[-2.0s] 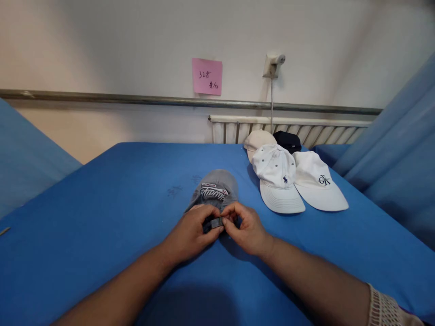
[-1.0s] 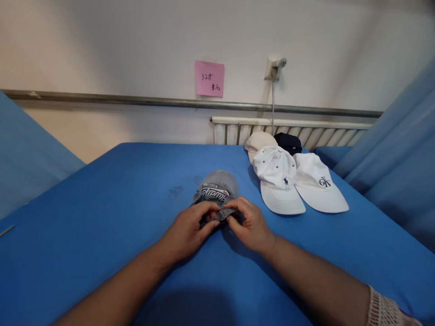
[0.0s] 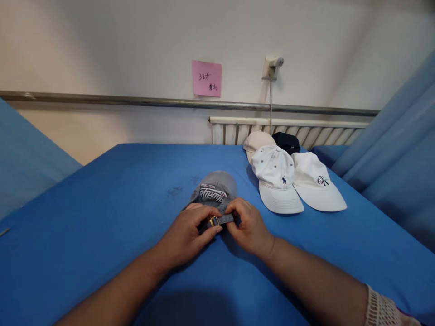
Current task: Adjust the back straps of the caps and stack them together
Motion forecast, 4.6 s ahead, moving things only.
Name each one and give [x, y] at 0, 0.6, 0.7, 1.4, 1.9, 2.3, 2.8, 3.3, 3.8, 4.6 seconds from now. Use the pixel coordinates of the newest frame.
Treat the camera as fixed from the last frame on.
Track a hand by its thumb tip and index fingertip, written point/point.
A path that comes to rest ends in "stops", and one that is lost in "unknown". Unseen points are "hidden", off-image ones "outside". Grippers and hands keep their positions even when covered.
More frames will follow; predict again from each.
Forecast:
gray baseball cap with Always lettering: [213, 197] [214, 199] [214, 198] [213, 214] [213, 215] [215, 214] [219, 227] [226, 223] [225, 231] [201, 216]
left hand: [220, 227]/[222, 220] [217, 231]/[221, 224] [216, 232]/[221, 224] [203, 222]/[208, 218] [201, 220]/[202, 224] [202, 211]/[204, 207] [207, 213]/[209, 202] [218, 235]/[224, 219] [218, 219]/[219, 216] [173, 200]/[175, 199]
right hand: [229, 219]/[226, 218] [232, 219]/[232, 218] [232, 218]/[232, 218] [228, 214]/[230, 222] [227, 215]/[228, 222] [231, 208]/[229, 208] [225, 216]/[222, 215] [232, 205]/[232, 209] [225, 213]/[226, 217] [237, 202]/[231, 194]

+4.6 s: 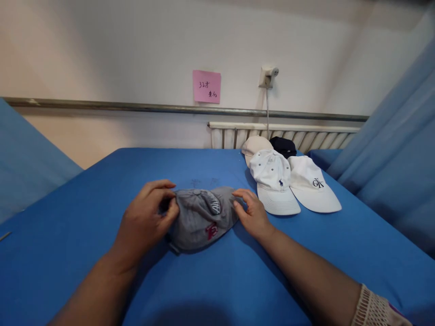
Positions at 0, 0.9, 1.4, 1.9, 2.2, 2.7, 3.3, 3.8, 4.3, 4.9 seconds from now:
gray baseball cap with Always lettering: [201, 217] [195, 216] [218, 237] [224, 220] [226, 215] [226, 222] [218, 223] [218, 224] [222, 198] [232, 162]
left hand: [175, 201]/[177, 201] [184, 186]/[185, 183] [205, 188]/[205, 186] [204, 190]/[203, 187] [212, 196]/[211, 191] [212, 200]/[210, 197] [196, 199]/[195, 202] [207, 195]/[205, 183] [220, 164]/[220, 162] [234, 140]/[232, 139]
right hand: [236, 204]/[231, 196] [239, 203]/[232, 198] [233, 197]/[227, 200] [244, 192]/[238, 193] [244, 187]/[235, 188] [247, 185]/[232, 189] [245, 191]/[250, 187] [243, 192]/[241, 196] [246, 192]/[247, 188] [240, 196]/[240, 188]

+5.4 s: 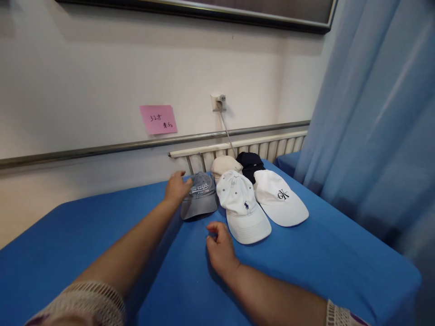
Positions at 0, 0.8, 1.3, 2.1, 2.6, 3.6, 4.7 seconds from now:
left hand: [189, 181]/[184, 175] [192, 220]/[195, 215] [197, 222]/[200, 218] [185, 250]/[178, 267] [185, 291]/[180, 299] [173, 278]/[174, 282] [75, 289]/[107, 279]
right hand: [211, 240]/[208, 229] [206, 247]/[201, 240] [204, 251]/[199, 246] [202, 238]/[202, 249] [211, 249]/[210, 265] [216, 236]/[212, 261] [206, 267]/[174, 286]

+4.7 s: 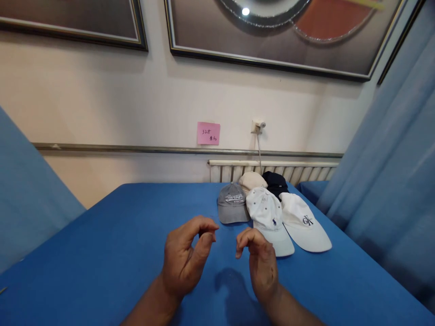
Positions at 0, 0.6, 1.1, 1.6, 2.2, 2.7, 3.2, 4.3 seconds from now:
gray baseball cap with Always lettering: [232, 203] [232, 203] [232, 203] [232, 203] [232, 203] [232, 203] [230, 202] [227, 241]
left hand: [209, 231]/[218, 232] [190, 275]/[201, 244] [194, 200]/[174, 173] [197, 201]/[180, 177] [201, 206]/[186, 181] [210, 236]/[209, 221] [210, 248]/[212, 241] [216, 247]/[226, 247]
right hand: [268, 245]/[241, 254] [263, 263]/[290, 227] [257, 199]/[274, 172] [254, 202]/[263, 175] [249, 208]/[257, 179] [234, 225]/[232, 220] [239, 213]/[242, 216] [235, 230]/[233, 226]

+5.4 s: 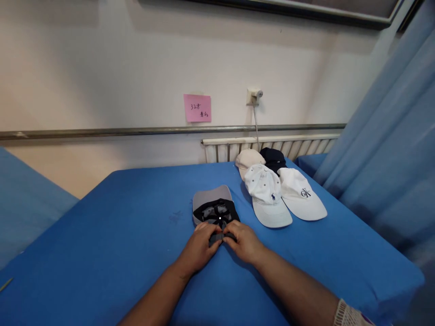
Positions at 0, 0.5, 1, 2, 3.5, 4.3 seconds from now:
left hand: [220, 240]/[222, 235] [220, 243]/[225, 235] [223, 242]/[229, 235] [221, 240]/[223, 235] [220, 234]/[223, 227] [220, 234]/[223, 226]
right hand: [225, 239]/[222, 236] [227, 242]/[223, 238] [229, 240]/[226, 236] [223, 237]/[222, 236] [227, 233]/[220, 229] [234, 225]/[232, 226]

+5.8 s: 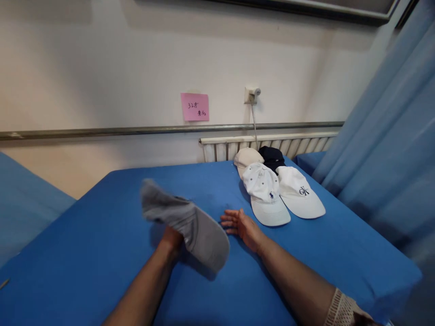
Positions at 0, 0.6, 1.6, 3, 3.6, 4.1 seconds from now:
gray baseball cap with Always lettering: hidden [228, 210] [129, 216] [126, 220] stops
white baseball cap with polo logo: [265, 194] [265, 194] [263, 189] [233, 209] stops
right hand: [241, 208]/[226, 214] [243, 209]/[240, 201] [262, 203]/[275, 192] [217, 246]/[207, 229] [226, 234]/[218, 220] [229, 237]/[219, 222]

